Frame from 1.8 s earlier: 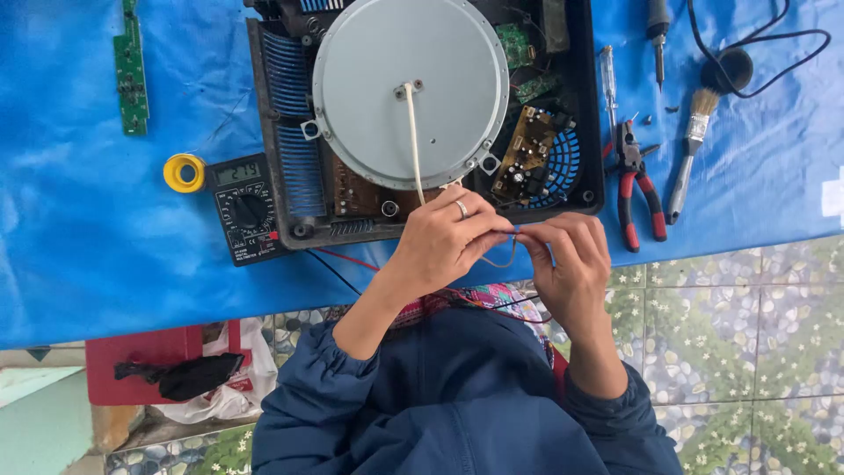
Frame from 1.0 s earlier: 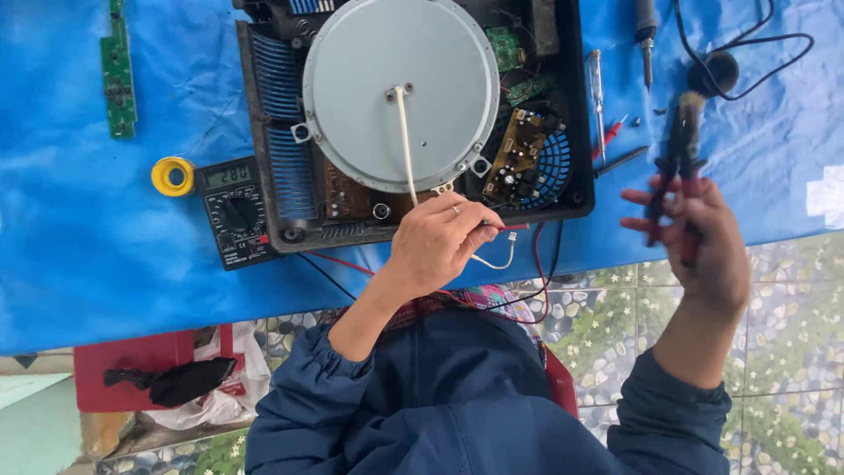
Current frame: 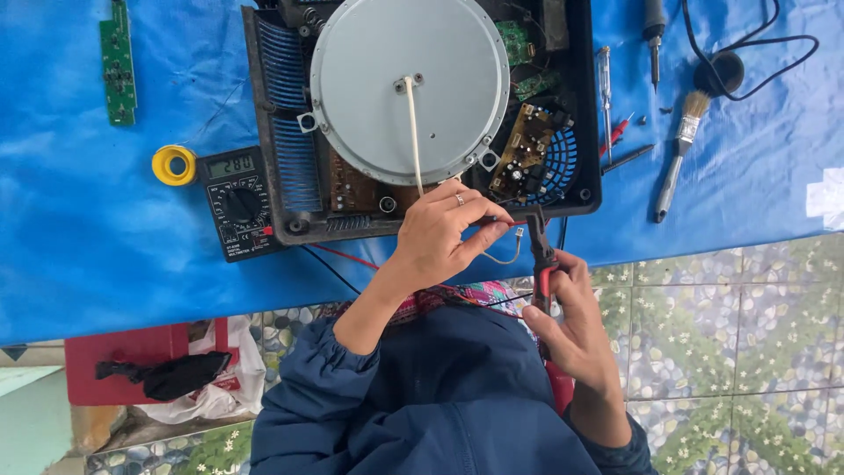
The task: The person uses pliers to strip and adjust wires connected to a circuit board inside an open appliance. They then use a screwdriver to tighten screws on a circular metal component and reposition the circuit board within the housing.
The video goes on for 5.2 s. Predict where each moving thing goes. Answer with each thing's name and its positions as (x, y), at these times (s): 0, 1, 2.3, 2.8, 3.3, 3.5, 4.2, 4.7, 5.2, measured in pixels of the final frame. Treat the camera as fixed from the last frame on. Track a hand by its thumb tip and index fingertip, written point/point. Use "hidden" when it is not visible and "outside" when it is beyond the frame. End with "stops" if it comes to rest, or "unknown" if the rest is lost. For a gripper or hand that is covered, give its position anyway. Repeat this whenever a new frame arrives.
red and black pliers: (543, 264) (526, 255) (527, 249) (525, 250) (535, 254) (535, 256) (530, 256) stops
right hand: (528, 311)/(538, 308) (507, 288)/(523, 295) (509, 275)/(529, 288) (507, 271)/(527, 288) (527, 285)/(526, 290) (529, 284)/(527, 291) (516, 283)/(531, 296) (514, 278)/(524, 288) (514, 276)/(526, 293)

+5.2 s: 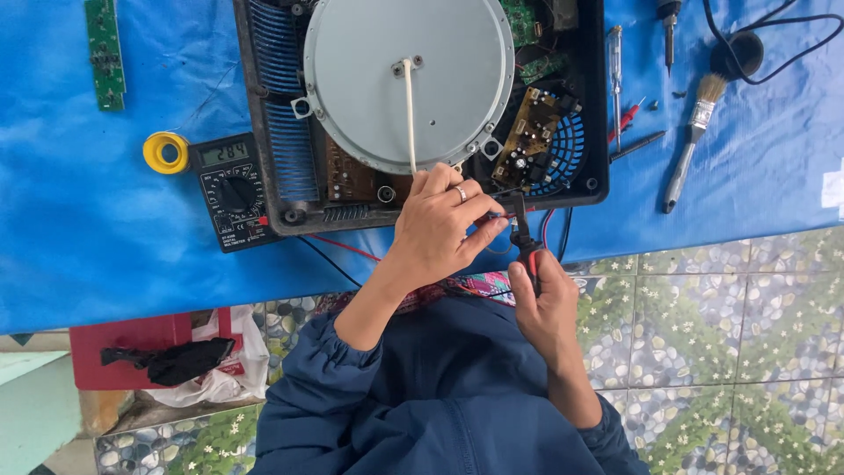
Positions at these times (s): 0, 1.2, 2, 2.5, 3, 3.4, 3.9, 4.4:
red and black pliers: (526, 245) (606, 244) (636, 171) (636, 169) (591, 251) (532, 228) (520, 228) (520, 229)
left hand: (500, 217)/(494, 217) (503, 216)/(495, 220) (494, 195)/(503, 180) (479, 205)/(491, 194) (495, 183)/(496, 181) (500, 185)/(501, 187) (495, 190)/(496, 194) (491, 195)/(494, 191)
right hand: (515, 267)/(527, 284) (615, 260)/(590, 281) (617, 196)/(649, 185) (613, 204)/(636, 195) (569, 279)/(586, 286) (509, 267)/(531, 268) (501, 253)/(520, 264) (511, 248)/(523, 267)

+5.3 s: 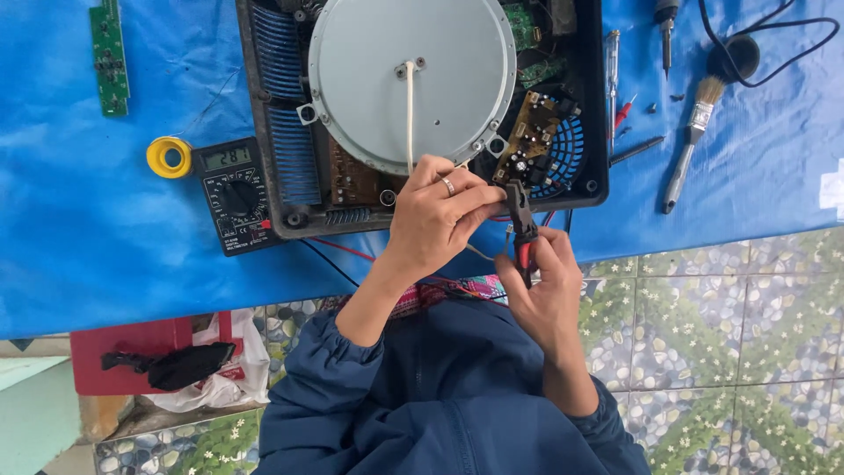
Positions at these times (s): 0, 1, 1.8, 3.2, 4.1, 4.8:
left hand: (496, 196)/(505, 196) (497, 200)/(492, 210) (490, 199)/(490, 201) (492, 192)/(487, 198) (489, 198)/(493, 204) (490, 196)/(481, 212)
right hand: (503, 254)/(524, 270) (493, 257)/(515, 272) (499, 255)/(520, 276) (493, 258)/(505, 274) (493, 251)/(508, 272) (500, 249)/(522, 265)

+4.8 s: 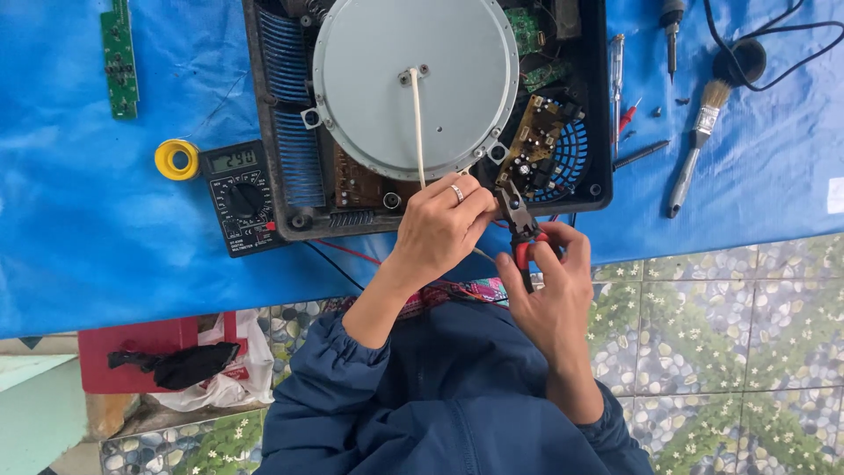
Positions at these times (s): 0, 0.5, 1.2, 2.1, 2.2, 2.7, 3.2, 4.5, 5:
right hand: (503, 252)/(526, 269) (512, 250)/(535, 269) (515, 252)/(528, 273) (521, 269)/(512, 287) (513, 269)/(510, 287) (494, 254)/(516, 269) (487, 258)/(514, 271) (486, 252)/(508, 269) (491, 253)/(506, 271)

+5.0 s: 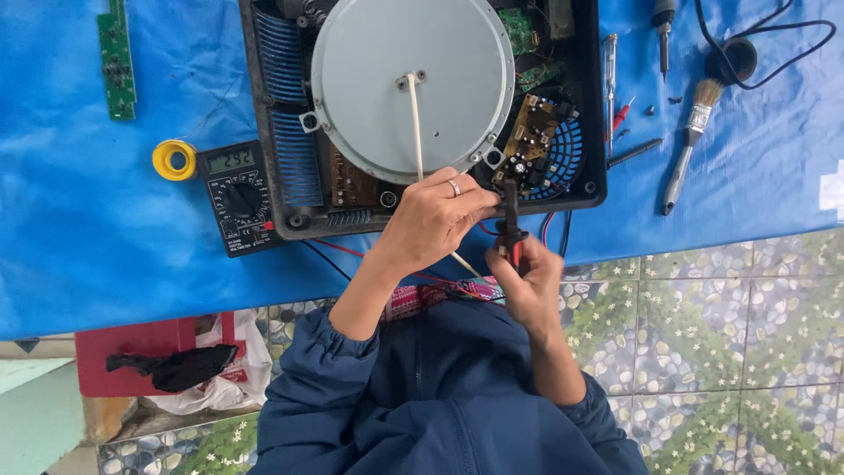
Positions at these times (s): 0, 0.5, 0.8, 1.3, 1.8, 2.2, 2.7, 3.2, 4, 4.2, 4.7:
right hand: (490, 251)/(505, 269) (534, 258)/(511, 280) (500, 278)/(498, 281) (496, 268)/(515, 277) (495, 268)/(520, 279) (500, 270)/(525, 287) (528, 271)/(509, 275) (512, 274)/(494, 271) (481, 267)/(501, 280) (480, 261)/(493, 272) (544, 261)/(505, 268)

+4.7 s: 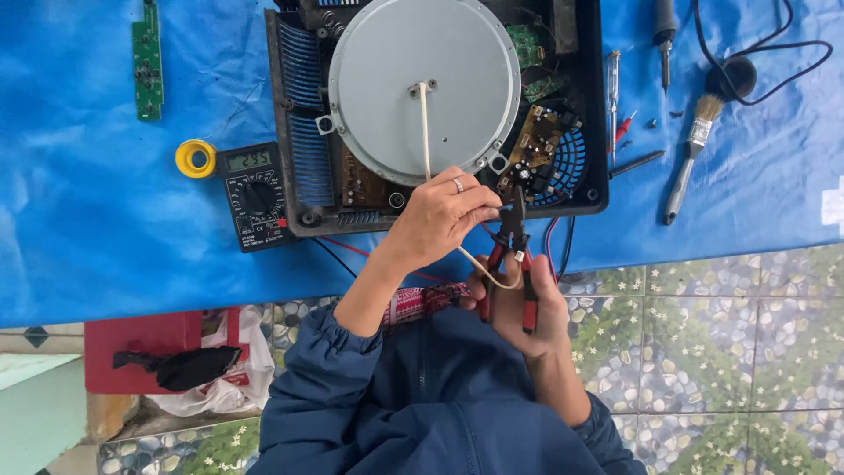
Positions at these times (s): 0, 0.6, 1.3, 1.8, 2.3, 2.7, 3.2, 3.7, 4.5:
red and black pliers: (513, 243) (567, 260) (639, 188) stops
short blue wire: (504, 207) (513, 203) (508, 200) (506, 196) (501, 201) (502, 208) (511, 210) (501, 181) (490, 170)
left hand: (498, 202)/(494, 210) (499, 203)/(502, 209) (497, 200)/(500, 197) (496, 194)/(498, 200) (501, 206)/(496, 197) (469, 183)/(460, 200) (507, 218)/(512, 210) (495, 186)/(494, 189) (493, 175)/(489, 179)
right hand: (545, 262)/(507, 267) (565, 290)/(547, 263) (612, 208)/(640, 209) (525, 201)/(531, 178) (495, 209)/(504, 208) (515, 211)/(517, 211) (514, 217)/(515, 217) (510, 273)/(516, 260) (538, 190)/(557, 149)

